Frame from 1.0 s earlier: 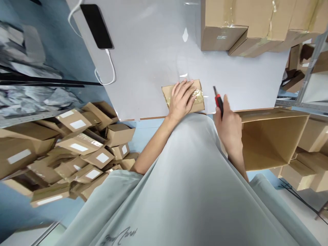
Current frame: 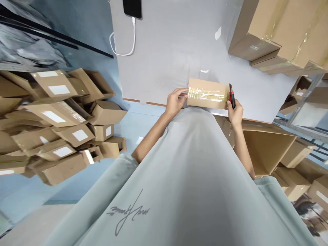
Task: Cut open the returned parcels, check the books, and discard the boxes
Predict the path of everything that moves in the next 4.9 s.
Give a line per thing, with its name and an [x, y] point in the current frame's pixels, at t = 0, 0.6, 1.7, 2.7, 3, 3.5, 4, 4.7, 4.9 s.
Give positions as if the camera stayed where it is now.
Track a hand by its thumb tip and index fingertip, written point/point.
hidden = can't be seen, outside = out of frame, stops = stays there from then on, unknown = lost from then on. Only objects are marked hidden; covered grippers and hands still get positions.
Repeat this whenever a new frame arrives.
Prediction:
small taped cardboard box: [208, 94] [208, 94] [208, 95] [221, 95] stops
red and black utility knife: [232, 97] [201, 96] [247, 101] [243, 93] [243, 95] [214, 100] [212, 100] [209, 103] [207, 113]
left hand: [187, 95]/[190, 90] [193, 98]/[195, 88] [191, 95]/[190, 87] unknown
right hand: [230, 100]/[228, 100] [201, 99]/[202, 94] [249, 103]/[246, 103] [237, 97]/[237, 99] [238, 98]/[239, 98] [210, 105]/[215, 94] [211, 104]/[216, 95] [205, 112]/[213, 104] [207, 123]/[209, 113]

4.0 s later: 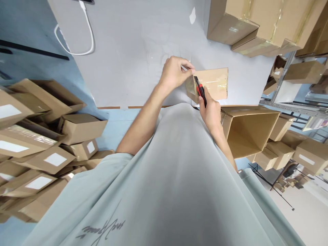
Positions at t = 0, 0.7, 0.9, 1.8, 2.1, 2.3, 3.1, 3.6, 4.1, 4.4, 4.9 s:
red and black utility knife: [201, 92] [198, 96] [197, 106] [198, 92] [197, 91] [198, 106] [227, 91] [227, 91] [226, 86] [225, 94] [224, 92]
left hand: [193, 72]/[194, 71] [197, 72]/[194, 72] [197, 71]/[193, 73] [195, 73]/[193, 76] [194, 74]/[193, 76] [195, 72]/[193, 75] [204, 72]/[198, 58] [219, 60]/[208, 48] [226, 89]/[224, 80] [226, 89]/[224, 79] [225, 88]/[226, 82]
right hand: [200, 96]/[203, 86] [196, 106]/[202, 96] [200, 117]/[199, 106] [201, 99]/[202, 88] [204, 103]/[202, 91] [206, 116]/[201, 104] [226, 93]/[224, 98] [229, 94]/[224, 96] [224, 87]/[222, 88] [227, 97]/[228, 89] [221, 97]/[228, 87]

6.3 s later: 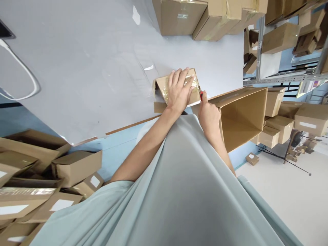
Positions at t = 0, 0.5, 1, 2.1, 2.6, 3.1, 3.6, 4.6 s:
small taped cardboard box: [178, 89] [178, 88] [178, 83] [171, 88] [144, 91] [148, 86] [154, 96] [157, 82]
red and black utility knife: [201, 95] [200, 95] [215, 96] [204, 87] stops
left hand: [193, 88]/[195, 77] [196, 86]/[194, 77] [194, 85]/[191, 74] [162, 96]/[147, 88] [117, 101]/[106, 91] [121, 86]/[117, 82] [143, 108]/[113, 95] [149, 101]/[135, 87]
right hand: [203, 105]/[205, 92] [200, 104]/[204, 91] [213, 100]/[215, 91] unknown

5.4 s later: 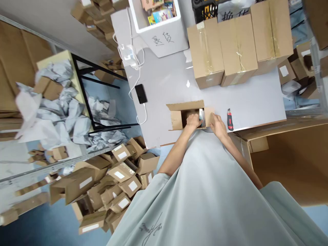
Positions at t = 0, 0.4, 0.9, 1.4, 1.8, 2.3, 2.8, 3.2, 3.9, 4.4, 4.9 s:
small taped cardboard box: [190, 115] [187, 115] [167, 115] stops
small green and white book: [201, 116] [196, 116] [178, 111] [160, 113] [173, 122] [177, 119] [170, 122] [175, 121] [172, 123] [174, 125] [174, 121]
left hand: [201, 121]/[198, 120] [195, 121]/[190, 121] [173, 120]/[173, 117] [156, 125]/[157, 121] [159, 127]/[164, 124] [163, 119]/[166, 112] [167, 124]/[175, 117] [172, 123]/[176, 117] [165, 124]/[172, 119] [164, 128]/[175, 119] [161, 127]/[177, 120]
right hand: [211, 123]/[211, 113] [207, 124]/[208, 114] [203, 113]/[206, 103] [179, 117]/[179, 117] [182, 113]/[184, 118] [183, 124]/[188, 116] [184, 119]/[181, 108] [180, 127]/[183, 117] [180, 127]/[181, 118] [180, 128]/[185, 116] [172, 131]/[180, 115]

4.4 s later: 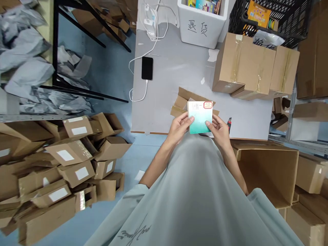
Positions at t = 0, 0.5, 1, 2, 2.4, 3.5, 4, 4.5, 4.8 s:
left hand: [196, 117]/[198, 112] [195, 115]/[202, 114] [198, 118]/[194, 111] [198, 114]/[194, 108] [197, 113]/[194, 107] [198, 117]/[200, 114] [204, 124]/[207, 116] [198, 119]/[198, 114] [204, 123]/[200, 120]
right hand: [205, 122]/[206, 112] [198, 122]/[204, 110] [210, 121]/[207, 115] [211, 117]/[208, 110] [211, 118]/[208, 109] [209, 121]/[209, 117] [201, 123]/[206, 114] [211, 122]/[207, 116] [211, 121]/[211, 113]

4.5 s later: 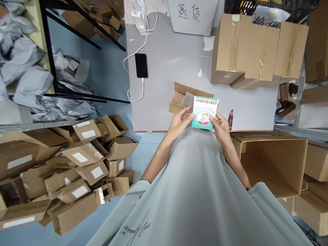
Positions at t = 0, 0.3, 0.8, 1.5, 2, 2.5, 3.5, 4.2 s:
small taped cardboard box: [191, 101] [191, 101] [191, 101] [191, 101] [191, 101] [191, 101] [191, 101] [148, 123]
small green and white book: [204, 113] [203, 111] [206, 109] [202, 114] [208, 112] [203, 119] outside outside
left hand: [195, 114]/[195, 108] [202, 117]/[198, 114] [208, 123]/[206, 112] [202, 116]/[200, 113] [198, 116]/[195, 105] [198, 117]/[196, 109] [163, 83]/[166, 95] [118, 136]/[132, 131]
right hand: [209, 116]/[204, 109] [208, 115]/[209, 107] [206, 112]/[206, 109] [206, 115]/[207, 109] [212, 111]/[209, 106] [209, 116]/[206, 111] [222, 106]/[217, 110] [182, 112]/[177, 110]

